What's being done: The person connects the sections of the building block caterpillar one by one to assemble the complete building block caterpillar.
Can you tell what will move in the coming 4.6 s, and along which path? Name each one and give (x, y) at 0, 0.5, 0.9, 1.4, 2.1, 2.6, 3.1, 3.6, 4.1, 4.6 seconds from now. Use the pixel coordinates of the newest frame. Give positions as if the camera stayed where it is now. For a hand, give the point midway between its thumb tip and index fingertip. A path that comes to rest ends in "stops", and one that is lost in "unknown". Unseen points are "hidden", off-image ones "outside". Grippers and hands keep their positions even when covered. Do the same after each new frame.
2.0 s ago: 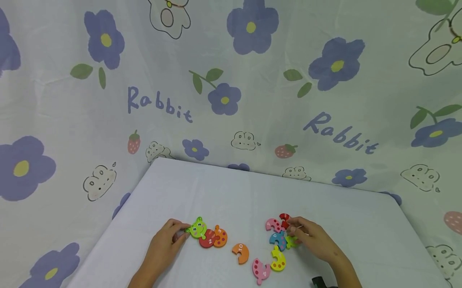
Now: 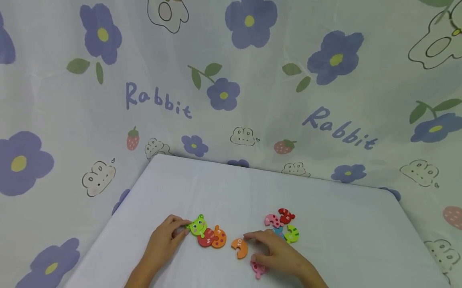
pink spotted caterpillar segment: (258, 267) (258, 267) (258, 267) (258, 267) (258, 267) (258, 256) (261, 252) (258, 250) (253, 231) (234, 226)
right hand: (242, 250) (235, 257) (248, 238) (280, 218) (259, 261) (252, 268) (256, 257) (250, 258) (243, 237) (223, 233)

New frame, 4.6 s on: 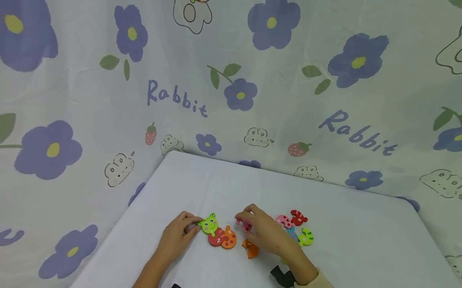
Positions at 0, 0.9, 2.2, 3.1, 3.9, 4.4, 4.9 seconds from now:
pink spotted caterpillar segment: (245, 225) (231, 227) stops
left hand: (196, 227) (196, 227) (198, 226) (206, 233) stops
right hand: (235, 231) (222, 233) (224, 237) (235, 232) (295, 237) (298, 239) (303, 236)

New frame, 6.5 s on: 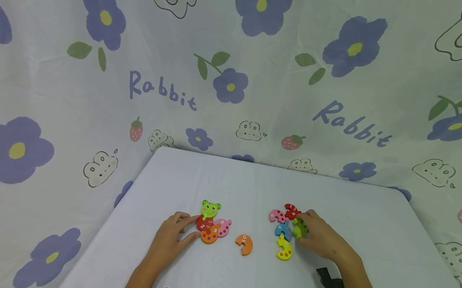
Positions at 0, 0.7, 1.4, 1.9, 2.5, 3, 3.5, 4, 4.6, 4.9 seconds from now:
green striped caterpillar segment: (300, 229) (297, 228) (294, 222) (288, 222) (282, 220) (276, 219) (267, 219) (254, 221) (249, 221) (246, 221)
right hand: (294, 232) (291, 232) (287, 226) (280, 226) (274, 223) (269, 222) (260, 223) (248, 225) (242, 226) (238, 225)

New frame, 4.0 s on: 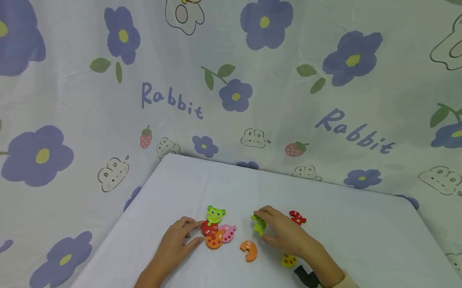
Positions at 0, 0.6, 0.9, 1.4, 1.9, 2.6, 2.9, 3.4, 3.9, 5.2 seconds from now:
green striped caterpillar segment: (258, 225) (253, 226) (250, 225) (244, 227) (240, 228) stops
right hand: (253, 229) (246, 231) (243, 230) (237, 231) (234, 232) (231, 233) (230, 235) (229, 235) (230, 235) (248, 254)

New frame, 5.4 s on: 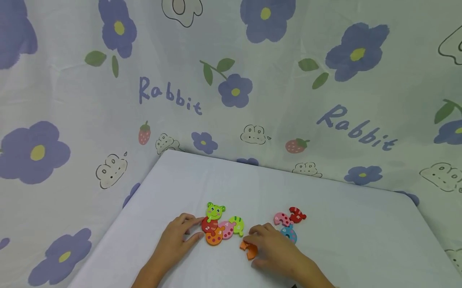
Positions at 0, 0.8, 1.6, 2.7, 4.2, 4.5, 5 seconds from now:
orange caterpillar tail piece: (250, 249) (265, 252) (274, 246) (279, 248) stops
blue caterpillar segment: (289, 234) (289, 234) (289, 234) (295, 236) (305, 233) stops
right hand: (242, 257) (257, 260) (267, 255) (282, 244) (300, 239) stops

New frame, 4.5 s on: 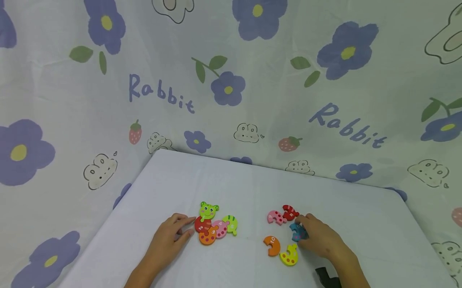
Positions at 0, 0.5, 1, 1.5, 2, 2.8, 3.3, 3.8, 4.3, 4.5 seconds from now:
blue caterpillar segment: (298, 231) (298, 233) (298, 233) (298, 232) (296, 230) (292, 228) (289, 229) (284, 232) (267, 228) (260, 229)
right hand: (293, 238) (293, 240) (293, 239) (292, 238) (290, 235) (286, 233) (282, 234) (277, 238) (260, 233) (254, 234)

